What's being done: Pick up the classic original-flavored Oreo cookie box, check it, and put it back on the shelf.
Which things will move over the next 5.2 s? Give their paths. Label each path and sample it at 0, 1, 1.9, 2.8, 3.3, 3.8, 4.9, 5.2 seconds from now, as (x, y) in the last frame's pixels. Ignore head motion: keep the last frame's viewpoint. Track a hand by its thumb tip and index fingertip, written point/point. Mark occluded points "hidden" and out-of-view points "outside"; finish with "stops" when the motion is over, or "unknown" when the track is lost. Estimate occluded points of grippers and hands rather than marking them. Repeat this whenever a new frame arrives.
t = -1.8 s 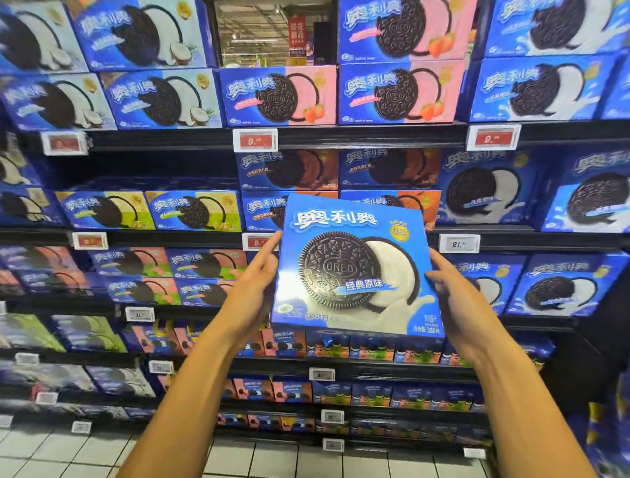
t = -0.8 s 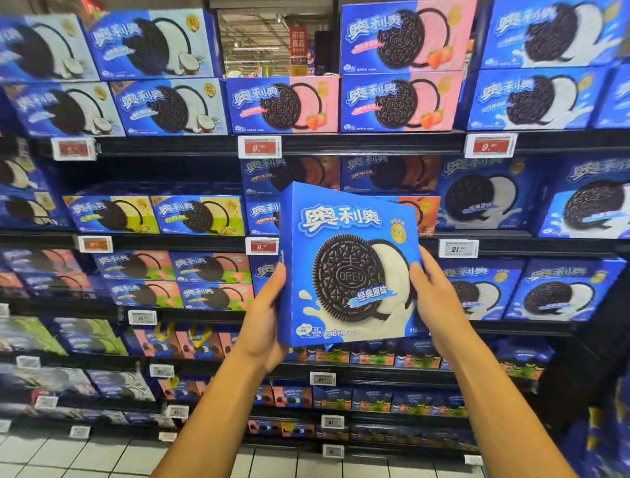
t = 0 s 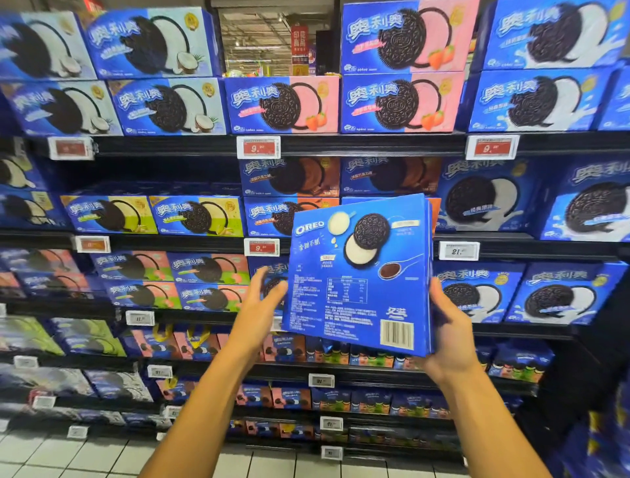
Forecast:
blue original-flavor Oreo box: (358, 274) (359, 283) (355, 272) (387, 266) (398, 259) (435, 253) (512, 246) (501, 220)
left hand: (285, 279)/(275, 261) (281, 279)/(288, 260) (290, 266)/(319, 259) (312, 253)/(328, 244) (336, 250)/(342, 235) (383, 238)/(389, 238) (468, 239)/(459, 221) (464, 217)/(465, 201)
right hand: (430, 282)/(396, 272) (439, 287)/(406, 284) (408, 272)/(420, 244) (467, 266)/(455, 247) (484, 259)/(472, 237) (493, 255)/(493, 221) (569, 252)/(570, 229) (554, 225)/(555, 207)

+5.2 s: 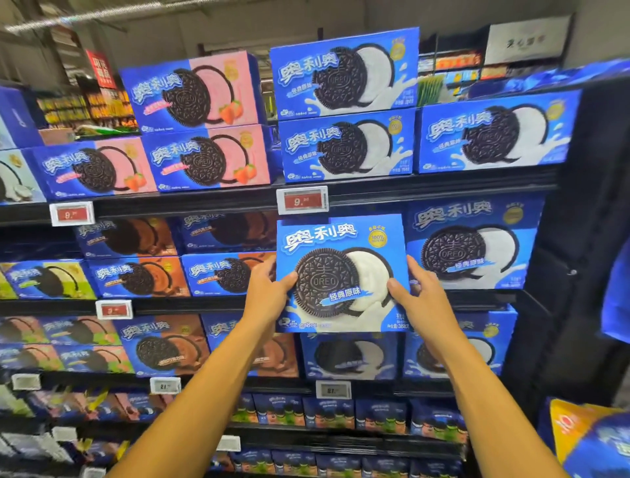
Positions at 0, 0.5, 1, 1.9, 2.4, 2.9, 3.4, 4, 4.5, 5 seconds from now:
blue original-flavor Oreo box: (342, 274) (344, 255) (344, 249) stops
blue original-flavor Oreo box: (349, 355) (349, 355) (349, 355) (349, 355) (349, 355) (350, 345) (348, 357) (296, 387) (209, 405) (98, 425)
left hand: (293, 274)/(294, 257) (298, 250)/(286, 235) (302, 249)/(285, 251) (287, 265)/(271, 246) (303, 345)/(298, 325) (311, 343)/(306, 327) (313, 373)/(302, 350) (241, 353)/(238, 333) (155, 384)/(163, 367) (74, 430)/(108, 400)
right hand: (390, 280)/(403, 255) (389, 256)/(401, 242) (387, 255)/(405, 237) (392, 270)/(401, 255) (406, 349)/(406, 335) (389, 333)/(403, 320) (402, 349)/(402, 354) (366, 367)/(369, 323) (295, 393)/(298, 360) (203, 416)/(219, 376)

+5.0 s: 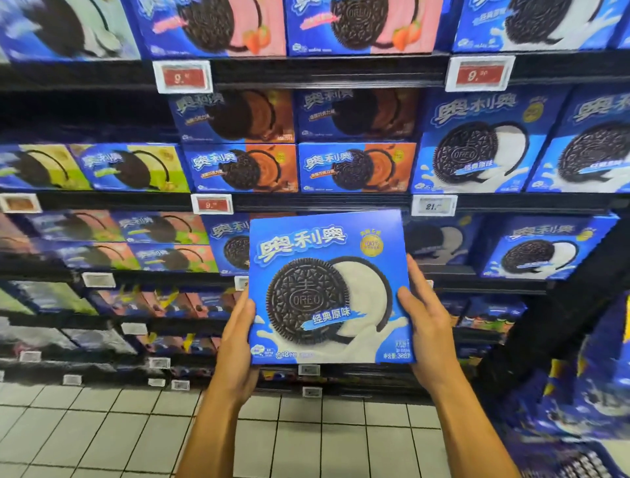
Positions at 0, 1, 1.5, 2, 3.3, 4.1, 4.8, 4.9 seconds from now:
blue original-flavor Oreo box: (330, 289) (295, 307) (318, 311) (325, 318) (270, 250) (239, 259) (279, 237) (281, 239)
left hand: (252, 303)/(260, 282) (231, 321)/(251, 290) (284, 353)/(285, 298) (285, 363)/(295, 304) (228, 259)/(241, 251) (233, 259)/(265, 263) (186, 243)/(213, 231) (187, 247)/(204, 226)
right hand: (397, 289)/(401, 256) (367, 321)/(350, 328) (342, 330)/(329, 339) (358, 331)/(342, 336) (337, 287)/(354, 247) (221, 315)/(266, 236) (383, 253)/(376, 203) (391, 253)/(380, 205)

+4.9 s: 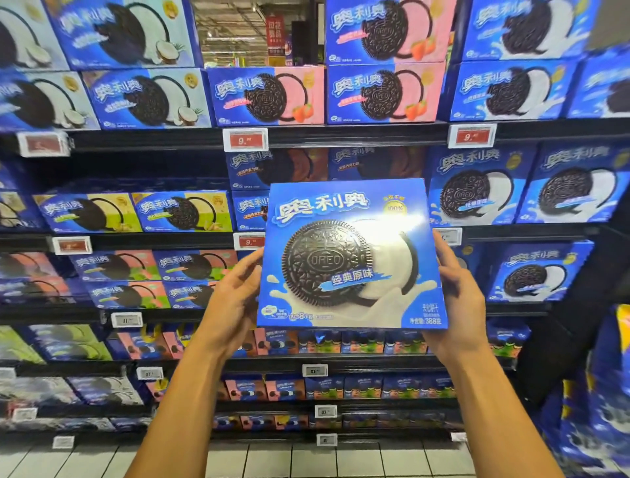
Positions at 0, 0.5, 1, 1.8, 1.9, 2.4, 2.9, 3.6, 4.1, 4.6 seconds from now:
blue original-flavor Oreo box: (350, 256) (356, 252) (356, 255) (345, 264) (345, 266) (340, 265) (349, 251) (379, 262) (383, 262) (332, 246)
left hand: (262, 270)/(273, 253) (275, 250)/(288, 235) (276, 251)/(301, 254) (284, 277)/(272, 230) (285, 281)/(270, 232) (282, 284)/(257, 229) (283, 268)/(283, 239) (285, 266)/(296, 223) (301, 267)/(321, 220) (274, 269)/(270, 240)
right hand: (432, 266)/(420, 230) (429, 242)/(407, 232) (423, 240)/(399, 249) (401, 274)/(411, 240) (401, 279)/(413, 243) (393, 287)/(398, 247) (395, 278)/(400, 245) (426, 264)/(412, 257) (394, 288)/(406, 267) (387, 278)/(394, 241)

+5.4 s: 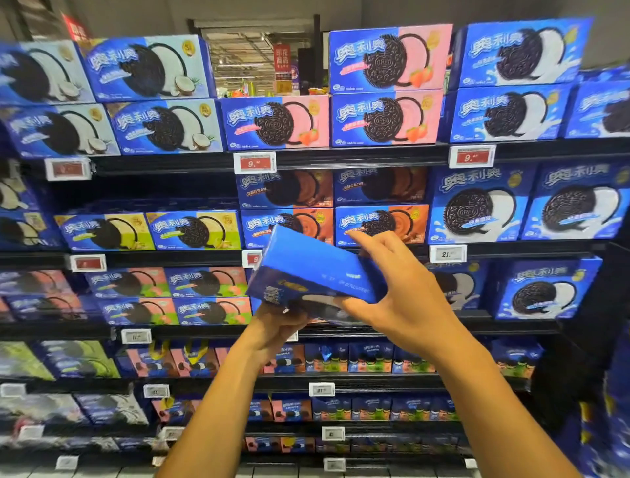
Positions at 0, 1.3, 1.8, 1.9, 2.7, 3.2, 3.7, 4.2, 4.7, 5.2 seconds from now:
blue original-flavor Oreo box: (317, 277) (368, 262) (385, 289) (391, 296) (451, 306) (481, 299) (514, 320) (521, 319) (535, 325) (539, 328)
left hand: (309, 320)/(307, 294) (303, 281)/(299, 250) (322, 280)/(323, 267) (327, 285)/(326, 277) (394, 288)/(376, 272) (474, 299)/(459, 287) (474, 325)/(470, 317) (446, 320)/(444, 303) (481, 325)/(455, 306) (483, 332)/(462, 312)
right hand: (337, 301)/(346, 236) (427, 277)/(428, 249) (455, 289)/(444, 275) (461, 295)/(446, 284) (528, 309)/(504, 286) (529, 298)/(498, 287) (583, 319)/(547, 305) (611, 326)/(583, 302) (614, 333)/(589, 309) (617, 335)/(591, 311)

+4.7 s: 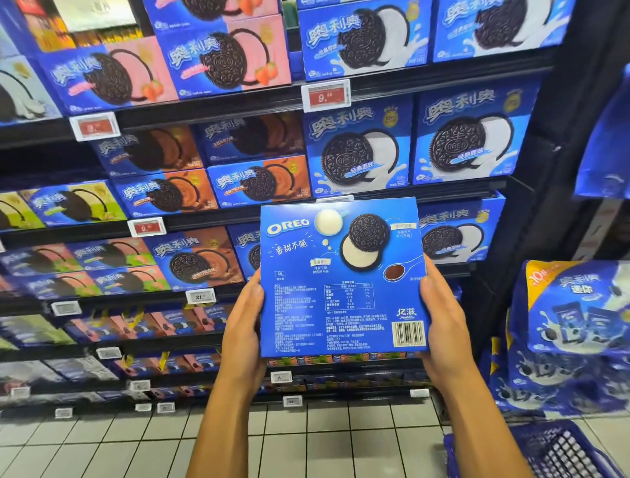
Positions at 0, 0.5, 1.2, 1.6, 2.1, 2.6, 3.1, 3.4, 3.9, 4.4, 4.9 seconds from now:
blue original-flavor Oreo box: (343, 278) (346, 280) (350, 298) (349, 298) (338, 296) (344, 285) (329, 296) (328, 301) (340, 284) (332, 278) (344, 289)
left hand: (265, 284)/(271, 264) (271, 290)/(277, 270) (265, 281)/(287, 281) (264, 302)/(273, 280) (267, 322)/(254, 280) (266, 326)/(264, 294) (259, 321)/(258, 287) (259, 316)/(269, 293) (303, 293)/(292, 266) (312, 280)/(328, 269) (261, 293)/(290, 284)
right hand: (419, 280)/(415, 257) (421, 282)/(417, 258) (418, 285)/(409, 289) (426, 282)/(411, 276) (417, 295)/(416, 274) (404, 308)/(399, 279) (401, 311)/(405, 267) (423, 289)/(407, 261) (390, 273)/(373, 263) (354, 282)/(332, 261) (420, 270)/(416, 255)

